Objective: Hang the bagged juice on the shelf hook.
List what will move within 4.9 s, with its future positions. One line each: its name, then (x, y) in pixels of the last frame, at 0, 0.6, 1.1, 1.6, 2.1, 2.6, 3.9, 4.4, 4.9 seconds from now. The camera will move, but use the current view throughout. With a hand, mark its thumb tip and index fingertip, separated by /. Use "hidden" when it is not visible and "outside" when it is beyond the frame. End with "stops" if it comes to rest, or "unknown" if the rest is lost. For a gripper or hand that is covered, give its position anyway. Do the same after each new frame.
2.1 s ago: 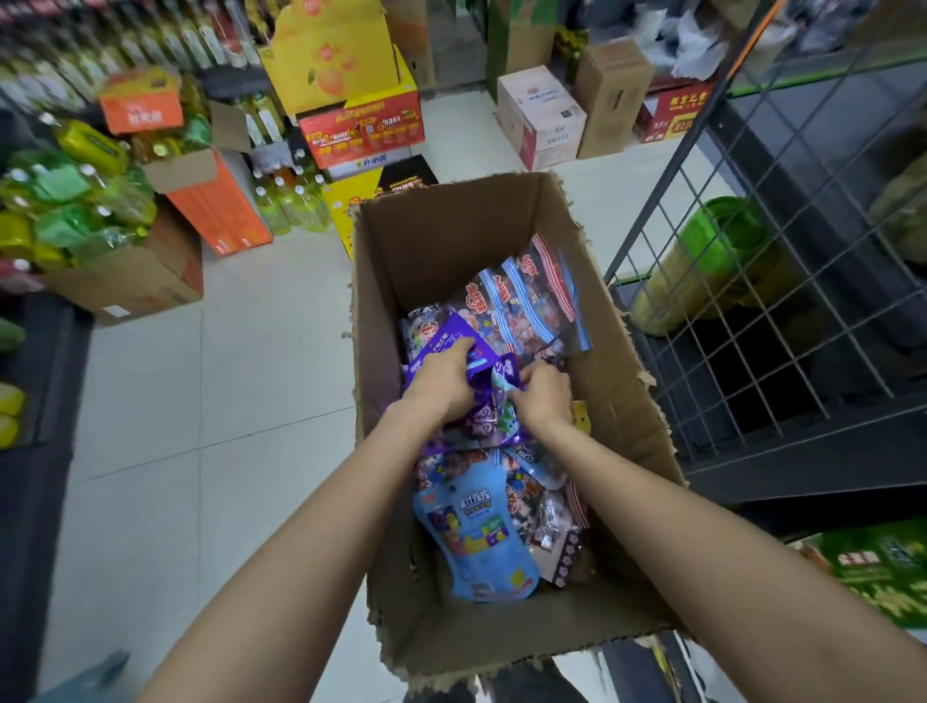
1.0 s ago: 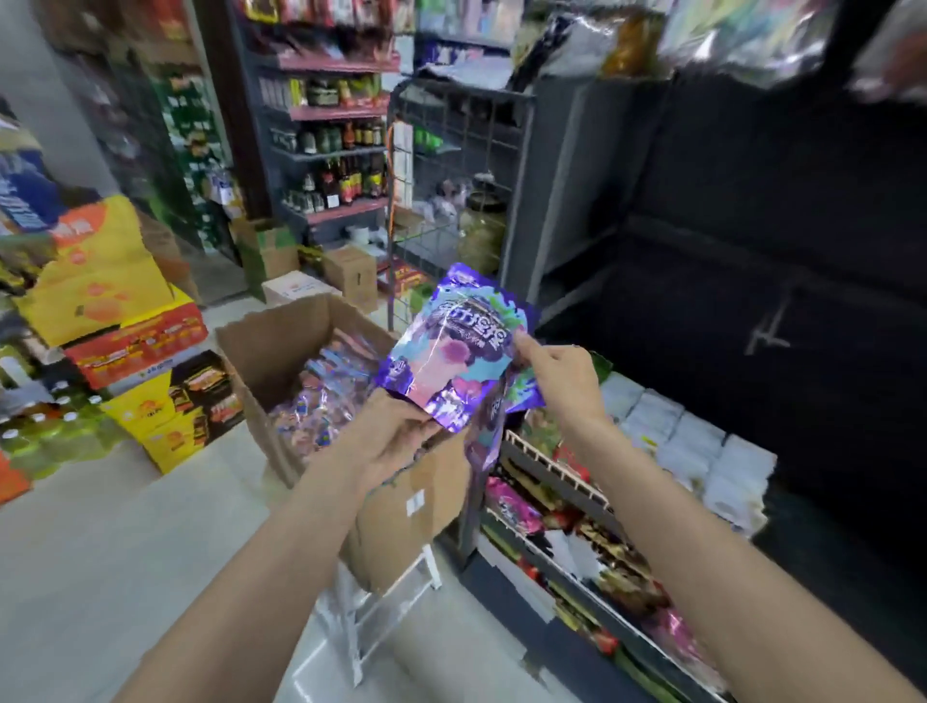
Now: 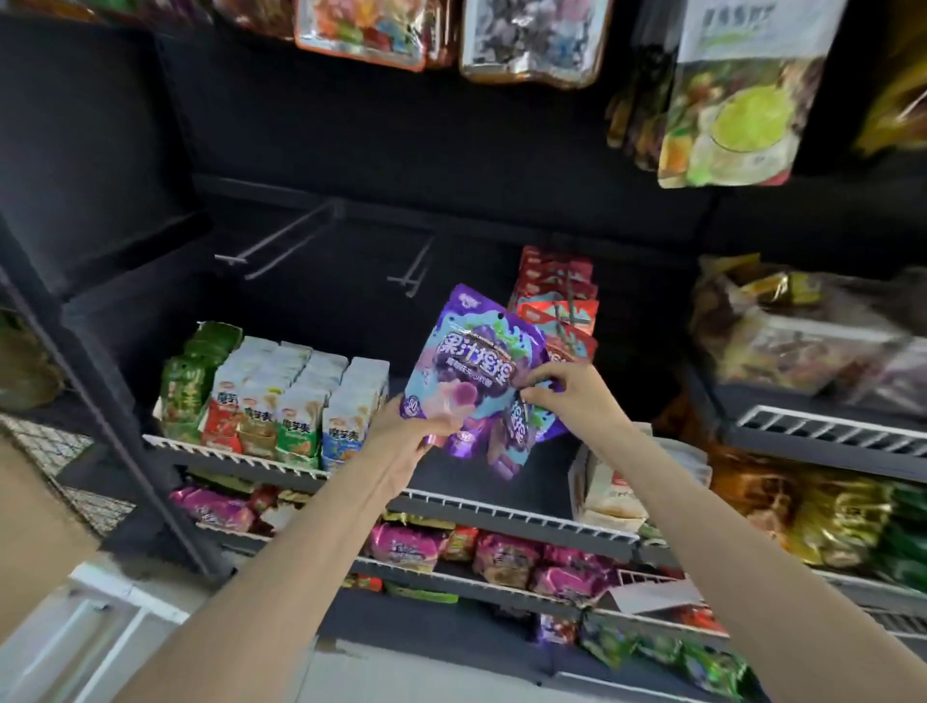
purple juice pouch: (466, 368) (477, 348) (475, 348) (475, 347) (477, 343) (493, 372) (547, 385) (542, 367) (549, 354)
purple juice pouch: (521, 423) (554, 385) (553, 385) (554, 385) (551, 366) (545, 304) stops
left hand: (459, 435)/(447, 400) (485, 393)/(464, 371) (483, 391)/(461, 369) (483, 390)/(458, 368) (484, 384)/(459, 364) (496, 418)/(481, 393) (524, 342)/(521, 349) (547, 343)/(526, 315) (490, 340)/(483, 320)
right hand: (515, 395)/(519, 398) (559, 345)/(568, 335) (557, 339)/(566, 325) (555, 336)/(567, 326) (572, 326)/(568, 314) (577, 350)/(570, 349) (579, 334)/(582, 330) (563, 339)/(567, 314) (523, 366)/(516, 357)

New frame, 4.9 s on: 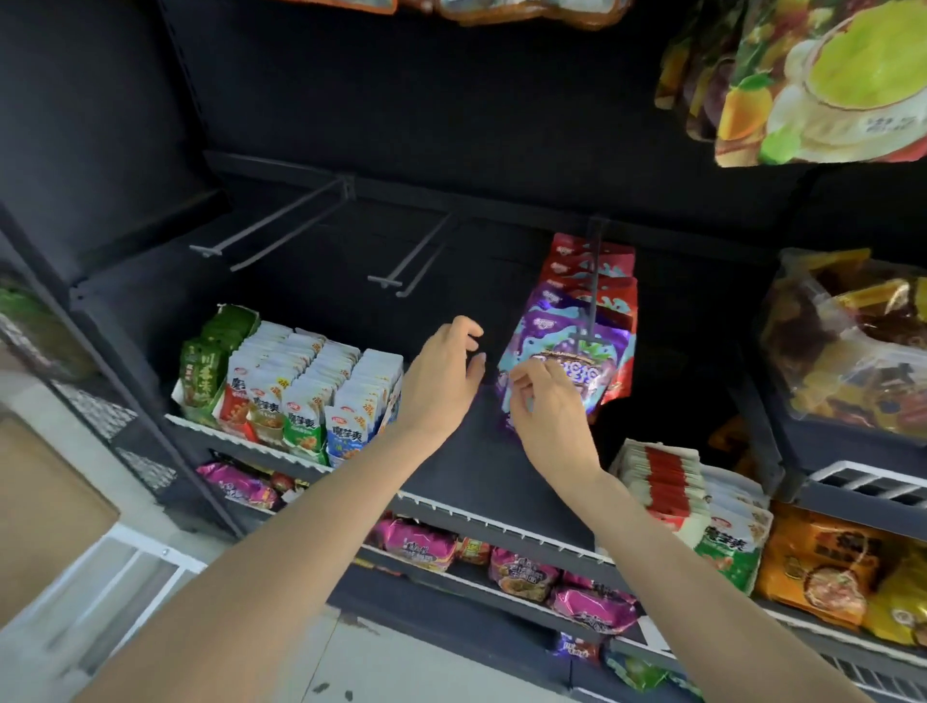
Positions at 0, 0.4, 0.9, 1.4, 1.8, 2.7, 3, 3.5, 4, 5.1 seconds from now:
pale blue and yellow juice pouch: hidden hidden outside outside outside outside (68, 369) (509, 463) (573, 419) (601, 354)
blue and red juice pouch: hidden hidden outside outside outside outside (75, 442) (436, 467) (498, 451) (556, 452)
left hand: (485, 352)/(479, 327) (186, 388)/(196, 381) outside outside outside outside (106, 328)/(117, 339) (421, 384)/(431, 393) (480, 371)/(493, 379) (541, 373)/(552, 377)
right hand: (522, 385)/(517, 372) (223, 387)/(210, 382) outside outside outside outside (159, 350)/(173, 375) (523, 385)/(521, 388) (586, 344)/(576, 354) (576, 386)/(557, 385)

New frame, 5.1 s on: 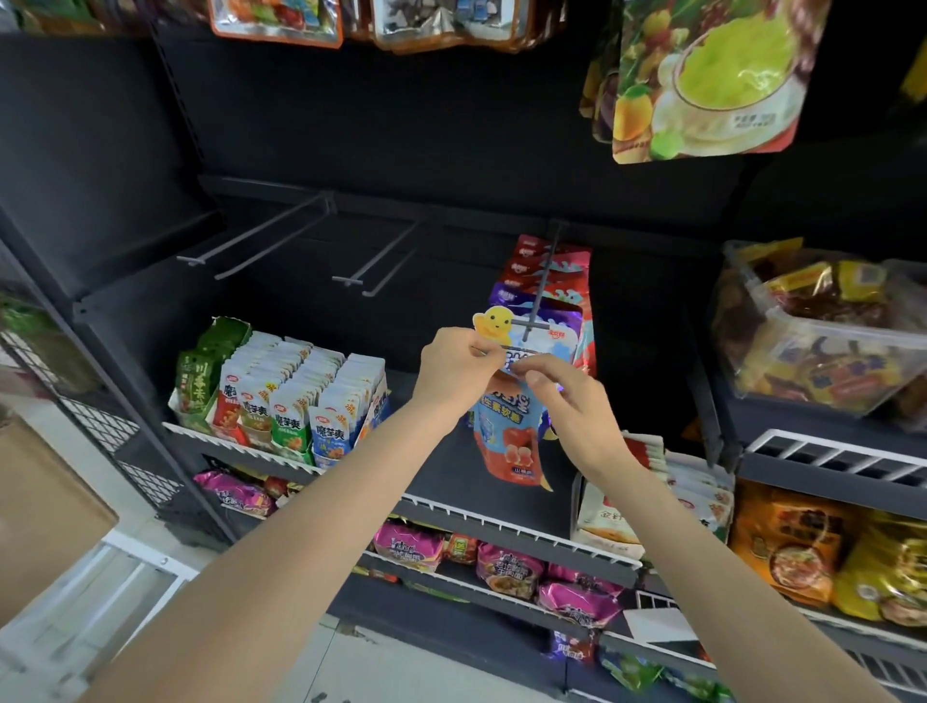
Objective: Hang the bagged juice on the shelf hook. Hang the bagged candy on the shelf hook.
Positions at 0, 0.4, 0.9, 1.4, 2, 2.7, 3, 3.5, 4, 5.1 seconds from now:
blue and red juice pouch: (508, 428) (521, 412) (512, 404) (515, 394) (525, 388) hidden hidden hidden hidden hidden
left hand: (498, 358)/(507, 361) (496, 336)/(500, 338) (484, 340)/(473, 330) (497, 346)/(476, 316) (482, 344)/(486, 334) (48, 385)/(62, 377) outside outside outside outside
right hand: (526, 367)/(511, 368) (548, 361)/(539, 358) (550, 350)/(549, 365) (560, 352)/(556, 331) (502, 355)/(496, 344) (119, 389)/(116, 388) outside outside outside outside

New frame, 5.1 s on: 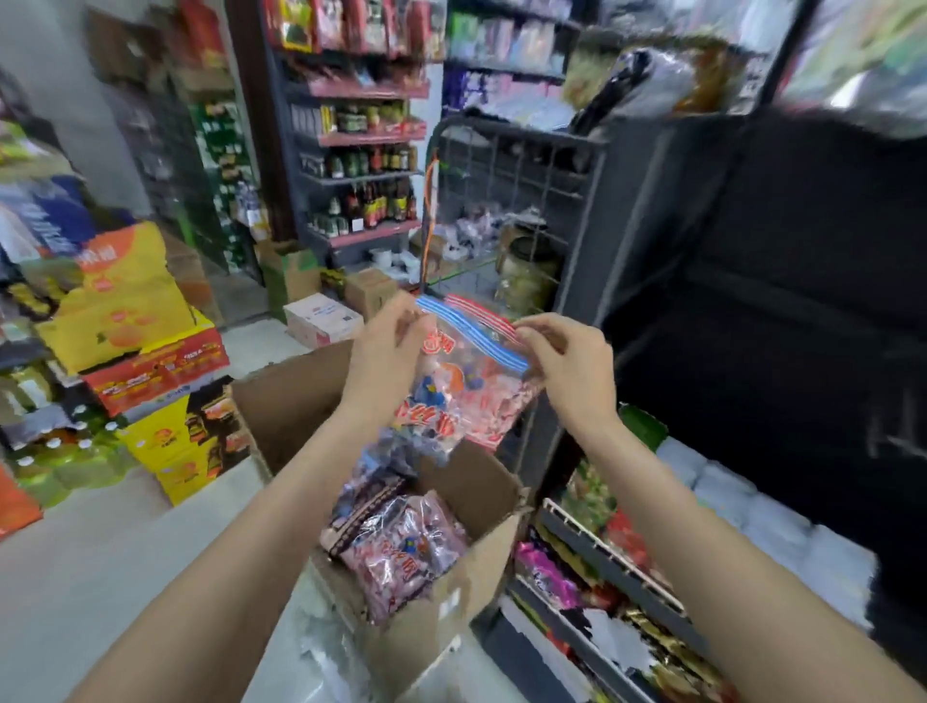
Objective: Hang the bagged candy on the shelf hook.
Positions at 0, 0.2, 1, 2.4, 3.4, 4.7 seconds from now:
red-striped clear candy bag: (490, 380) (647, 437) outside outside outside outside
blue-striped clear candy bag: (449, 377) (603, 402) outside outside outside outside
left hand: (424, 318)/(415, 336) (566, 311)/(555, 326) outside outside outside outside
right hand: (514, 330)/(503, 332) (660, 349)/(645, 353) outside outside outside outside

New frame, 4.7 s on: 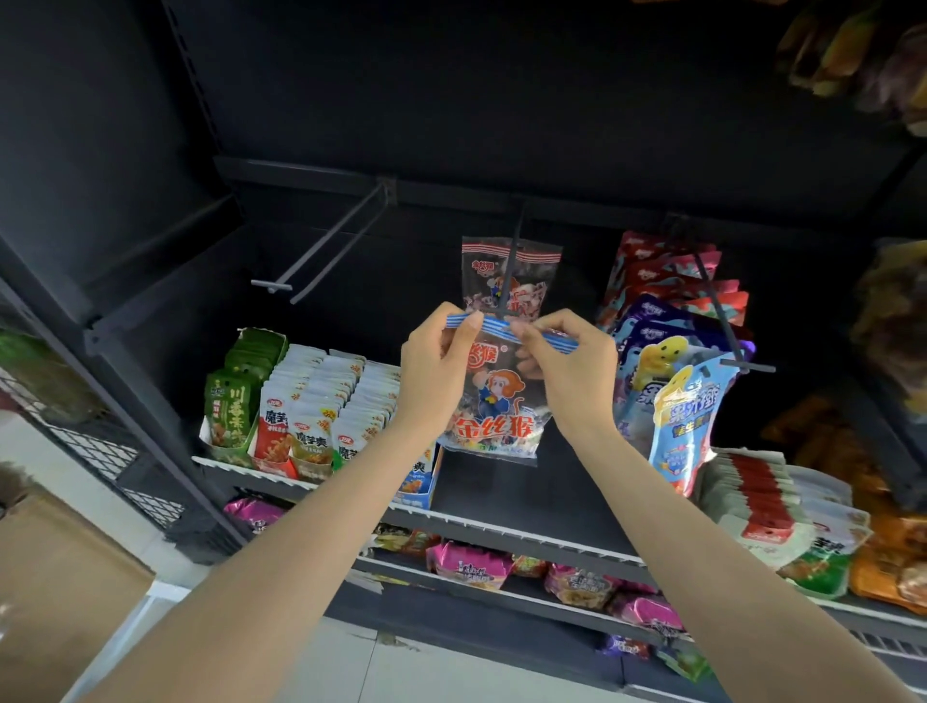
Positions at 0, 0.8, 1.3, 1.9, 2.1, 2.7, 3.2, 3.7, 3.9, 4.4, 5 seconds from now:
blue-striped clear candy bag: (501, 388) (498, 375) (500, 341) (505, 304) (507, 295) stops
left hand: (478, 313)/(476, 335) (475, 307)/(475, 324) (479, 275)/(485, 281) (471, 251)/(481, 250) (467, 271)/(465, 250) (79, 431)/(85, 425) outside outside outside outside outside
right hand: (516, 322)/(522, 330) (514, 313)/(513, 321) (526, 281)/(519, 277) (534, 264)/(536, 241) (508, 303)/(507, 289) (107, 431)/(86, 434) outside outside outside outside outside

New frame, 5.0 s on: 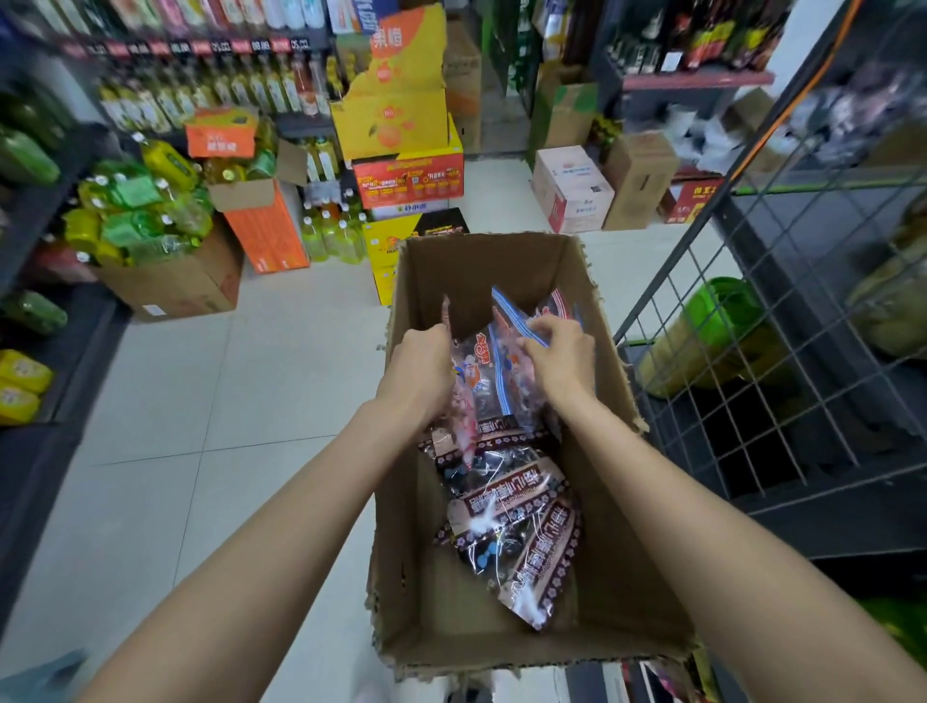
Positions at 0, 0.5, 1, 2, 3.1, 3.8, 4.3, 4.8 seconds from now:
red-striped clear candy bag: (456, 391) (443, 476) hidden hidden hidden hidden hidden hidden
blue-striped clear candy bag: (519, 355) (606, 444) hidden hidden hidden hidden hidden hidden
left hand: (432, 347)/(438, 348) (470, 275)/(465, 324) unknown
right hand: (526, 335)/(530, 324) (663, 351)/(696, 364) unknown

